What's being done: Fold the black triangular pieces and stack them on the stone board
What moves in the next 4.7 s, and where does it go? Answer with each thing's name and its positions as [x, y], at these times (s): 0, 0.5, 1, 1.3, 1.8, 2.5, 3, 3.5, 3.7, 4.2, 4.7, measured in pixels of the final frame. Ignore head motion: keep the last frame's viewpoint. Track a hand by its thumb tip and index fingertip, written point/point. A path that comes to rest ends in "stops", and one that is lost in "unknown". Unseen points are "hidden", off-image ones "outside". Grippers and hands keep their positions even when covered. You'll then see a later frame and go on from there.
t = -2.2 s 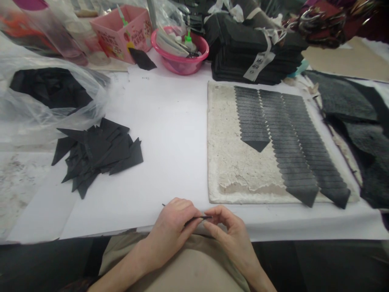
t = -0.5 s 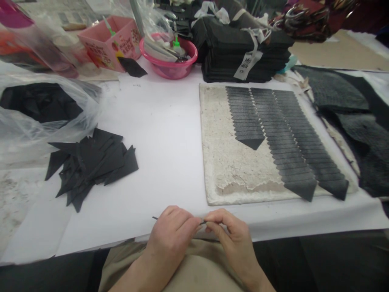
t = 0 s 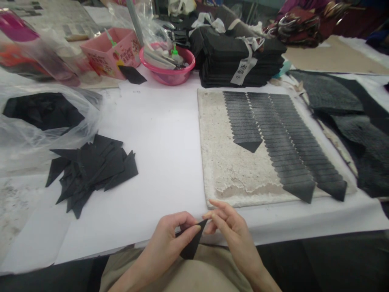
black triangular piece: [193, 240] [192, 233] [190, 225] [186, 221] [112, 164] hidden hidden hidden hidden hidden hidden
black triangular piece: [250, 146] [250, 146] [250, 146] [250, 146] [250, 146] [246, 145] [217, 194] [187, 225] [186, 227] stops
left hand: [200, 225]/[197, 236] [193, 222]/[191, 234] [176, 219]/[170, 231] [167, 217]/[166, 227] unknown
right hand: [214, 214]/[208, 204] [208, 212]/[207, 221] [206, 209]/[206, 209] [205, 204]/[202, 210] [237, 161]/[234, 160] [249, 148]/[249, 141] [215, 191]/[217, 184] [192, 219]/[189, 217] [192, 219]/[186, 215] [196, 222]/[182, 215] [196, 223]/[182, 215]

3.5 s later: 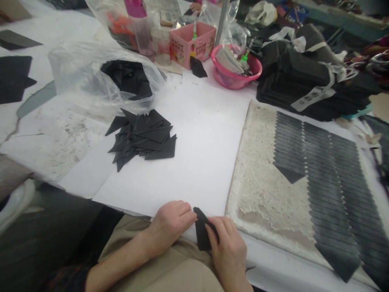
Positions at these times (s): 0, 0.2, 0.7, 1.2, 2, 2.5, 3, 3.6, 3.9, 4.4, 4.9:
black triangular piece: [203, 229] [202, 230] [200, 230] [200, 231] [200, 231] [196, 226] [196, 223] [199, 226] [199, 227] [202, 229] [198, 222]
left hand: [196, 217]/[194, 219] [196, 214]/[200, 208] [192, 217]/[199, 211] [191, 218]/[197, 213] [192, 218]/[196, 212] [190, 215]/[197, 209] [185, 208]/[192, 199] [190, 222]/[199, 212] [192, 223]/[200, 213] [195, 227]/[203, 217] [193, 216]/[201, 209]
right hand: [211, 226]/[207, 222] [210, 225]/[205, 219] [211, 230]/[201, 216] [210, 230]/[201, 216] [209, 231]/[200, 216] [205, 221]/[197, 209] [205, 222]/[199, 211] [213, 229]/[206, 220] [214, 229]/[205, 219] [213, 230]/[209, 224] [210, 223]/[204, 215]

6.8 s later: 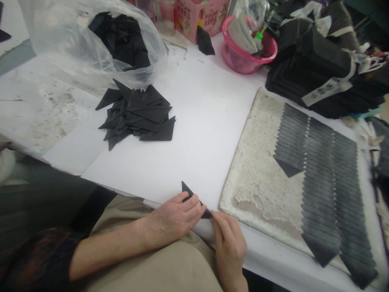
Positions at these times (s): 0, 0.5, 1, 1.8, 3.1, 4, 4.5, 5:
black triangular piece: [194, 200] [193, 199] [193, 199] [193, 198] [192, 199] [194, 199] [191, 197] [197, 212]
left hand: [196, 215]/[205, 209] [199, 217]/[207, 211] [199, 219]/[211, 213] [200, 220]/[212, 214] [201, 219]/[212, 212] [197, 220]/[206, 215] [198, 217]/[207, 211] [193, 203]/[188, 207]
right hand: [215, 222]/[210, 213] [217, 224]/[211, 215] [218, 225]/[214, 219] [219, 225]/[214, 219] [219, 227]/[213, 217] [214, 221]/[215, 219] [209, 216]/[208, 220] [220, 220]/[216, 223]

